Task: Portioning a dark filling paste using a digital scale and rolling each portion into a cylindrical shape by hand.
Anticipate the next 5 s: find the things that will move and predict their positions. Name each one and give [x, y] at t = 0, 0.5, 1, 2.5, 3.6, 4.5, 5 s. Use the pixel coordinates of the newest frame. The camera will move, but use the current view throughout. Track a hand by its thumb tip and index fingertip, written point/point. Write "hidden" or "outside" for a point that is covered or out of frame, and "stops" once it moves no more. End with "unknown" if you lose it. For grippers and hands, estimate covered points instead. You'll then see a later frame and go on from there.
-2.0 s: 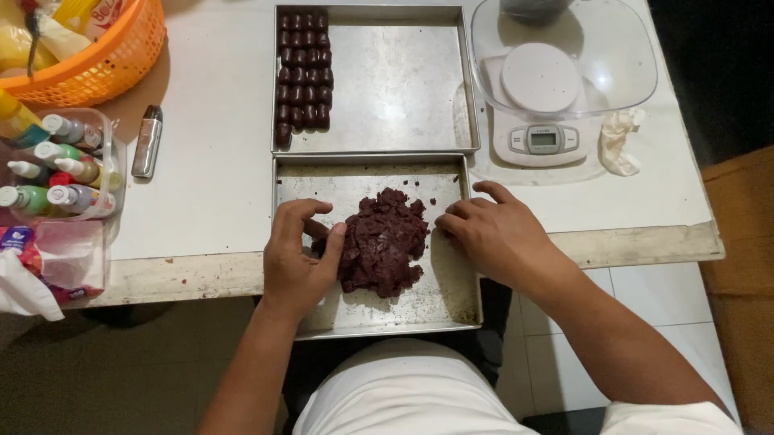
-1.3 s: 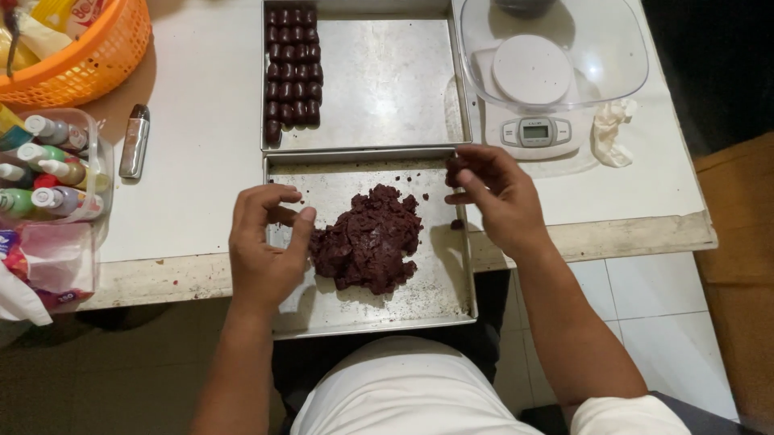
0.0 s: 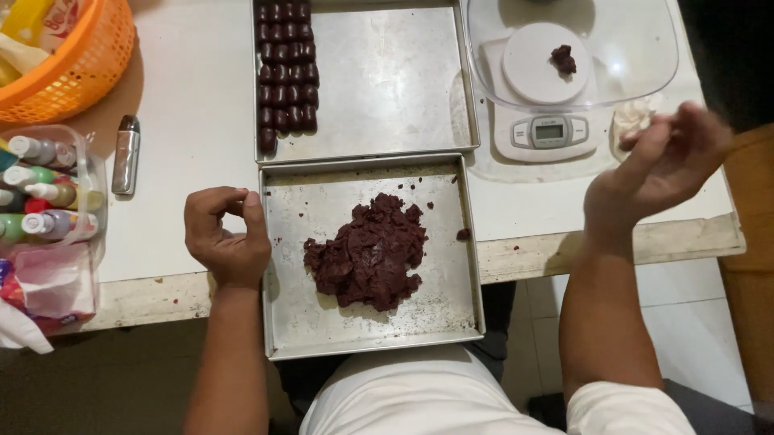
dark paste portion: [562, 59] [562, 59] [562, 60] hidden [442, 199] [427, 171] [443, 169]
right hand: [658, 123]/[678, 104] [529, 157]/[530, 140] [562, 50]/[577, 42] [471, 159]/[450, 168] [444, 210]/[443, 197] [422, 169]/[418, 161] [447, 162]/[440, 154]

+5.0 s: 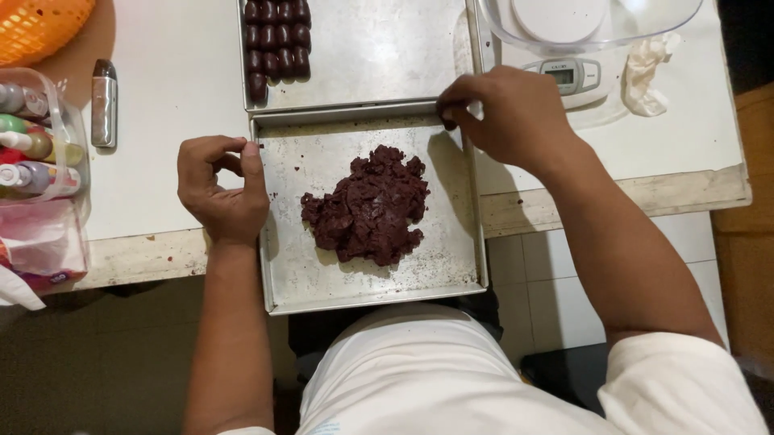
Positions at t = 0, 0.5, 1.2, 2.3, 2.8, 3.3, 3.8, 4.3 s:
dark paste portion: [449, 118] [467, 146] [471, 157] [451, 182] outside outside stops
right hand: [452, 111]/[445, 102] [476, 113]/[456, 133] [461, 160]/[454, 161] [434, 184]/[434, 160] outside outside outside/[759, 23] outside

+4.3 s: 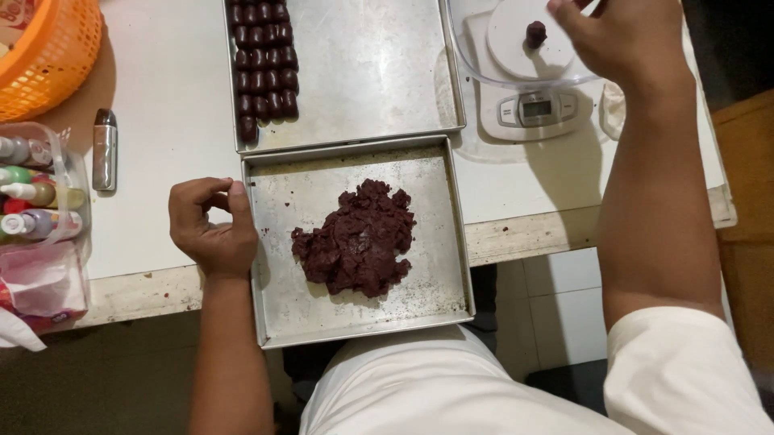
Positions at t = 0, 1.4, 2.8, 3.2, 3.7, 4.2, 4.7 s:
dark paste portion: [535, 35] [321, 125] hidden hidden hidden hidden hidden
left hand: [233, 185]/[229, 186] [318, 116]/[324, 124] [320, 159]/[369, 135] [330, 229]/[350, 138] [272, 223]/[345, 170] [227, 226]/[310, 155] [288, 351]/[287, 241]
right hand: [558, 2]/[570, 10] [368, 134]/[369, 130] [337, 143]/[312, 54] [306, 292]/[251, 229] [289, 297]/[244, 194] [287, 345]/[237, 265] outside/[205, 391]

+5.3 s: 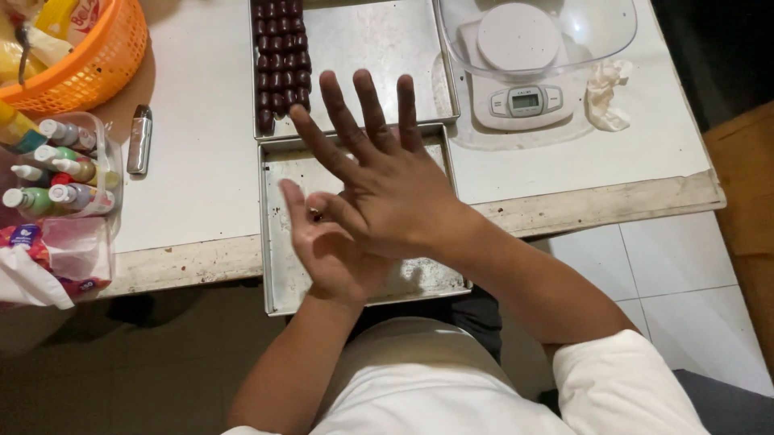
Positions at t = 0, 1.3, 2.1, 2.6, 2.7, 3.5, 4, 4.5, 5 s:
dark paste portion: hidden hidden [319, 127] [333, 130] [334, 130] [358, 107] [329, 135] [332, 129] [341, 141]
left hand: [282, 180]/[325, 190] [273, 184]/[349, 118] [239, 94]/[308, 53] [275, 70]/[343, 64] [281, 72]/[349, 65] [352, 100]/[356, 90] [267, 76]/[339, 58] [265, 72]/[339, 54] [294, 71]/[361, 78]
right hand: [303, 201]/[293, 113] [273, 329]/[220, 269] [350, 110]/[331, 37] [336, 155]/[315, 103] [337, 157]/[321, 101] [349, 131]/[350, 72] [333, 159]/[315, 115] [344, 153]/[324, 104] [341, 151]/[328, 125]

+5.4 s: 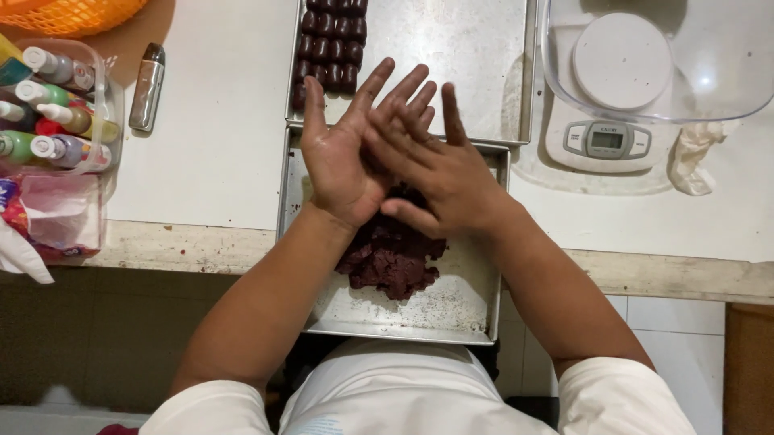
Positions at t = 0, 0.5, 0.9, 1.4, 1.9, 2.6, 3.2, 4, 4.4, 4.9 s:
dark paste portion: [390, 160] [384, 155] [395, 160] [635, 41] [494, 68] [316, 100] stops
left hand: [308, 82]/[395, 58] [327, 75]/[415, 67] [352, 76]/[429, 77] [257, 102]/[278, 83] [234, 134]/[238, 128] [253, 146]/[254, 138] [244, 144]/[245, 133] [239, 139]/[236, 127] [250, 146]/[247, 135] [253, 144]/[250, 135]
right hand: [380, 206]/[367, 134] [392, 171]/[377, 121] [389, 168]/[384, 131] [621, 60]/[646, 41] unknown

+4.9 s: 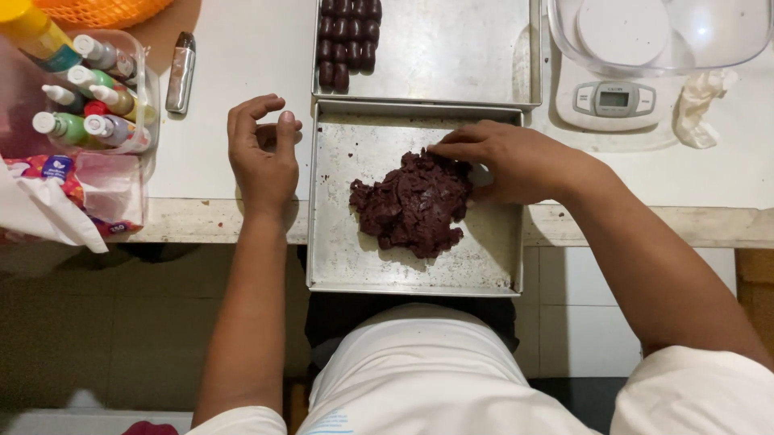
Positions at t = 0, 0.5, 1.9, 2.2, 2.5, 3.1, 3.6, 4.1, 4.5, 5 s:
dark paste portion: hidden [472, 178] [458, 153] [462, 160] [461, 155] [463, 152] [456, 138] [451, 111] [440, 109] [437, 110]
left hand: [286, 113]/[282, 105] [295, 112]/[290, 105] [295, 113]/[292, 108] [295, 114]/[291, 108] [293, 114]/[291, 108] [289, 114]/[289, 108] [303, 108]/[301, 100] [450, 123]/[449, 91] [448, 125]/[436, 95] [439, 124]/[436, 87]
right hand: [477, 196]/[436, 151] [474, 189]/[470, 176] [469, 151]/[455, 135] [476, 168]/[457, 150] [470, 158]/[458, 149] [466, 154]/[459, 144] [456, 138]/[455, 123] [467, 103]/[453, 99] [461, 108]/[453, 82] [452, 113]/[443, 90]

